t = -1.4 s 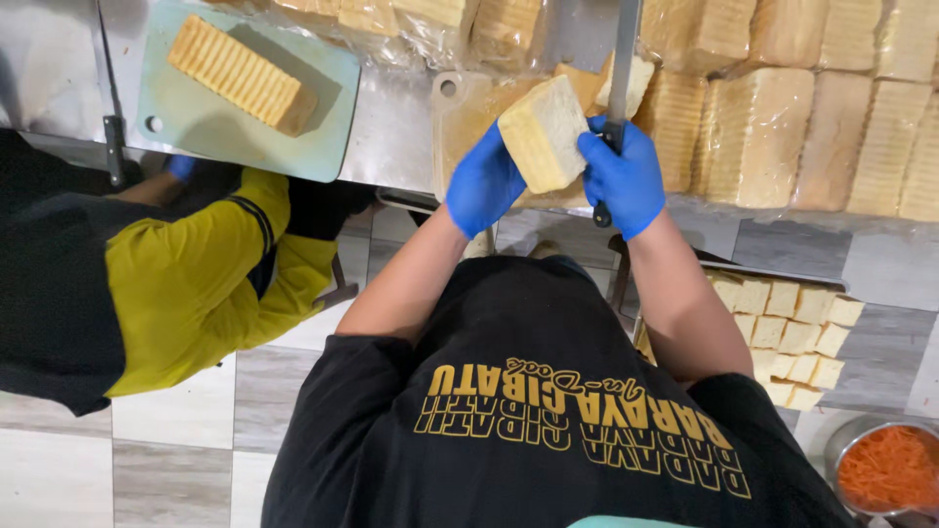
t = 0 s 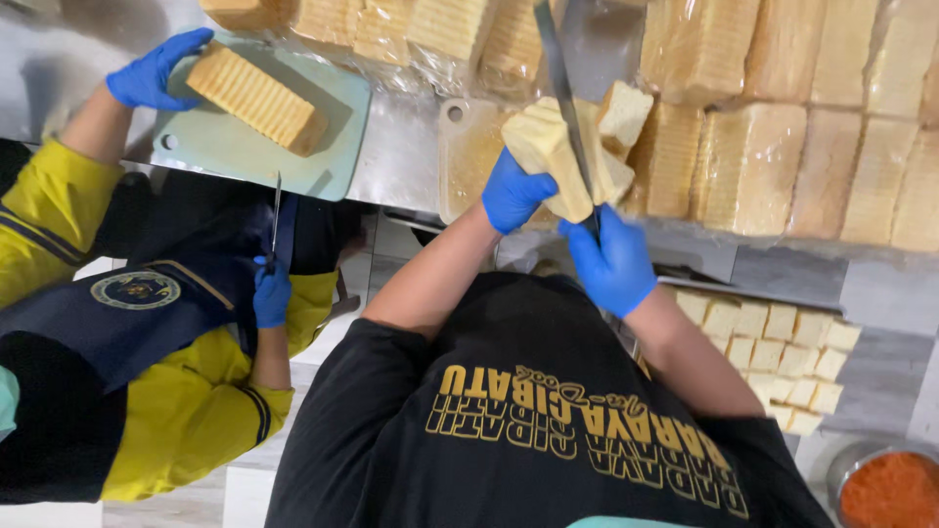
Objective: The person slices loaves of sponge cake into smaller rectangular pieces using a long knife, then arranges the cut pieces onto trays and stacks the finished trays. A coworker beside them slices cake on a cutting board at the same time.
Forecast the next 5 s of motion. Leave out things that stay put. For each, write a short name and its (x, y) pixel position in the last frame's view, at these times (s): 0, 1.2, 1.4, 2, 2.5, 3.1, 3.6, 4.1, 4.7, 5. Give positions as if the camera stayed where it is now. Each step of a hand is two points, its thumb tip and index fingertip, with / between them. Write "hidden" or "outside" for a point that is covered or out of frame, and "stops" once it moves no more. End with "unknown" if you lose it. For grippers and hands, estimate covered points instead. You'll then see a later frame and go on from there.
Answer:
long black-handled knife: (568, 117) (553, 147) (522, 183) (465, 165) (495, 216) stops
sponge cake block: (558, 158) (578, 188) (519, 188) (447, 201) (484, 188) (479, 174) (493, 179) (493, 185) (496, 194) (486, 185)
small sponge cake piece: hidden hidden hidden (548, 187) (565, 170) (688, 410) (771, 448) (771, 440) stops
left hand: (545, 177)/(557, 114) (574, 227)/(578, 149) (518, 223)/(516, 175) (440, 190)/(445, 181) (490, 178)/(488, 167) (491, 158)/(484, 154) (522, 162)/(503, 149) (525, 158)/(498, 158) (510, 181)/(492, 158) (464, 175)/(494, 153)
right hand: (574, 227)/(575, 222) (562, 235)/(564, 212) (555, 262)/(549, 248) (488, 211)/(495, 187) (556, 188)/(591, 157) (699, 398)/(704, 413) (785, 431)/(782, 471) (782, 426)/(773, 455) (605, 298)/(627, 275) (530, 239)/(556, 205)

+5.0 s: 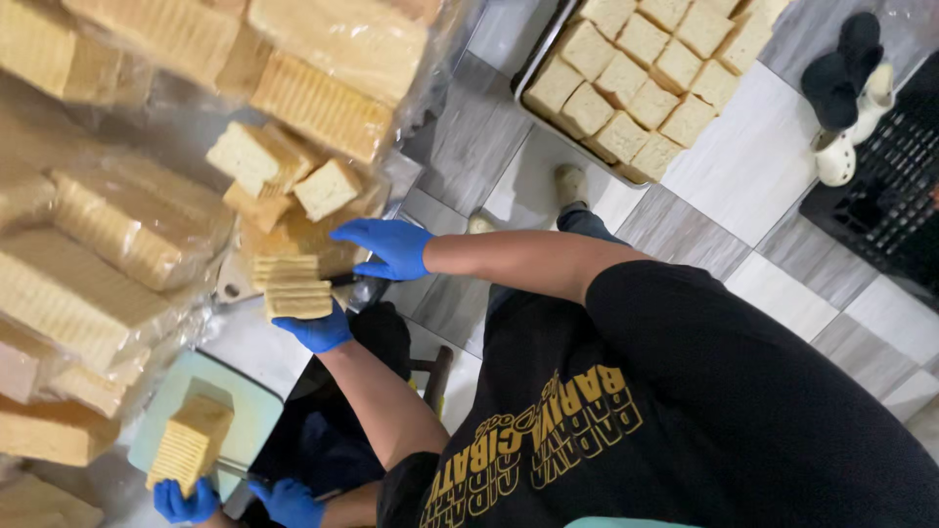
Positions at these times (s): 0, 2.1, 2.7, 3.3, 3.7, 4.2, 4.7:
sponge cake block: (293, 287) (591, 265) (660, 192) (730, 94) (720, 93) (730, 78) (685, 102)
small sponge cake piece: hidden hidden hidden hidden (796, 24) (751, 51) (742, 60)
left hand: (266, 318)/(267, 265) (657, 189)/(641, 189) (746, 109)/(711, 111) (839, 45)/(813, 33) (829, 22)/(809, 25) (800, 69)/(754, 35) (723, 71)/(738, 1)

